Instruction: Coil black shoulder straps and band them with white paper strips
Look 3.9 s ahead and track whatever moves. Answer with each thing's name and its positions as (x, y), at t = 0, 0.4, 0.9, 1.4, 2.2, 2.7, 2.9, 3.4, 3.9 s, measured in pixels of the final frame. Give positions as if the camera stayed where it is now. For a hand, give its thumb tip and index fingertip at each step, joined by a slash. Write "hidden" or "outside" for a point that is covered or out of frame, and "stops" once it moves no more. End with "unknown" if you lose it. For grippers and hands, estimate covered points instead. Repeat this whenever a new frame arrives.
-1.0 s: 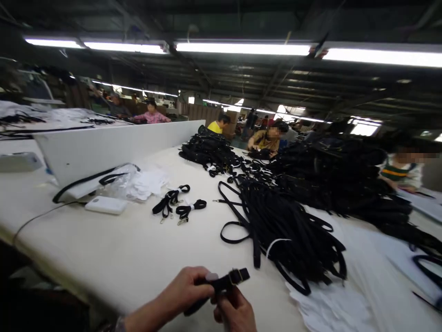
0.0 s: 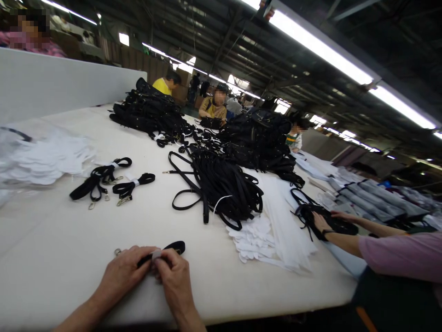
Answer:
black shoulder strap: (160, 254) (155, 250) (156, 251) (156, 252) (154, 254) (153, 254) (153, 255) (149, 259) (148, 260)
right hand: (159, 259)/(152, 259) (158, 251)/(158, 252) (159, 251)/(159, 255) (157, 250)/(157, 253) (158, 250)/(158, 251) (152, 251)/(155, 248) (153, 251)/(157, 249) (160, 251)/(156, 252) (163, 246)/(159, 250)

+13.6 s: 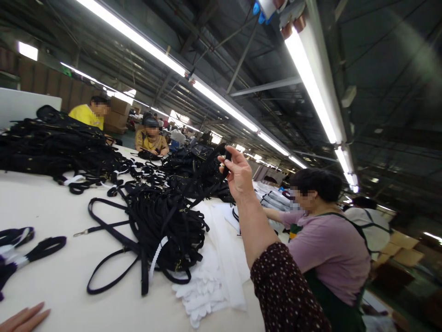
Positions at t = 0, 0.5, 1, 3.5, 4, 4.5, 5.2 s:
black shoulder strap: (222, 172) (172, 229) (92, 319) hidden outside outside outside

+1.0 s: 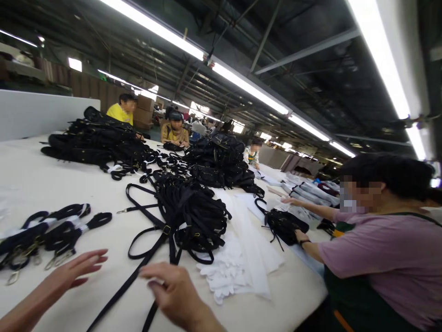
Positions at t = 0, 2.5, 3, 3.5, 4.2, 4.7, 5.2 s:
black shoulder strap: (131, 279) hidden outside outside outside outside outside
right hand: (151, 286)/(135, 275) (214, 214)/(217, 219) (156, 244)/(151, 241) (129, 310)/(124, 293) (184, 294)/(182, 281) (184, 286)/(181, 273) (180, 297)/(178, 278)

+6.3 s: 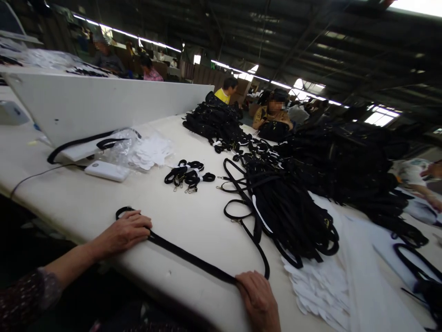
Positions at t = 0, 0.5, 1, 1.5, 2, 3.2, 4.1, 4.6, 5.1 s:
black shoulder strap: (190, 258) (196, 259) (205, 259) (206, 254) (210, 255) (213, 259) (211, 263) (189, 260) (192, 271)
left hand: (147, 234)/(150, 237) (149, 240)/(155, 238) (162, 238)/(166, 241) (132, 229)/(140, 228) (134, 252)/(138, 253) (133, 226)/(133, 229) (147, 246)/(162, 226) unknown
right hand: (241, 281)/(236, 279) (252, 279)/(248, 275) (178, 247)/(175, 239) (178, 242)/(173, 241) (182, 237)/(178, 236) (182, 241)/(179, 241) (178, 247)/(174, 248) (196, 257)/(193, 250) (261, 275)/(255, 264)

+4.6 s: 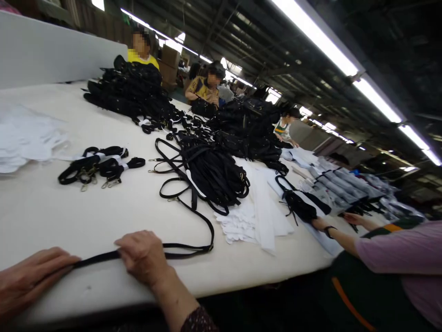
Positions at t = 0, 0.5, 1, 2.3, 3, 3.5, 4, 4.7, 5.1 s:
black shoulder strap: (117, 255) (130, 262) (130, 255) (137, 253) (139, 249) (128, 242) (140, 243) (141, 241) (116, 249)
right hand: (127, 247)/(121, 242) (200, 230)/(194, 224) (146, 242)/(132, 245) (165, 290)/(165, 276) (167, 254)/(164, 232) (158, 236)/(150, 241) (155, 242)/(151, 243) (155, 251)/(149, 256) (135, 248)/(140, 241)

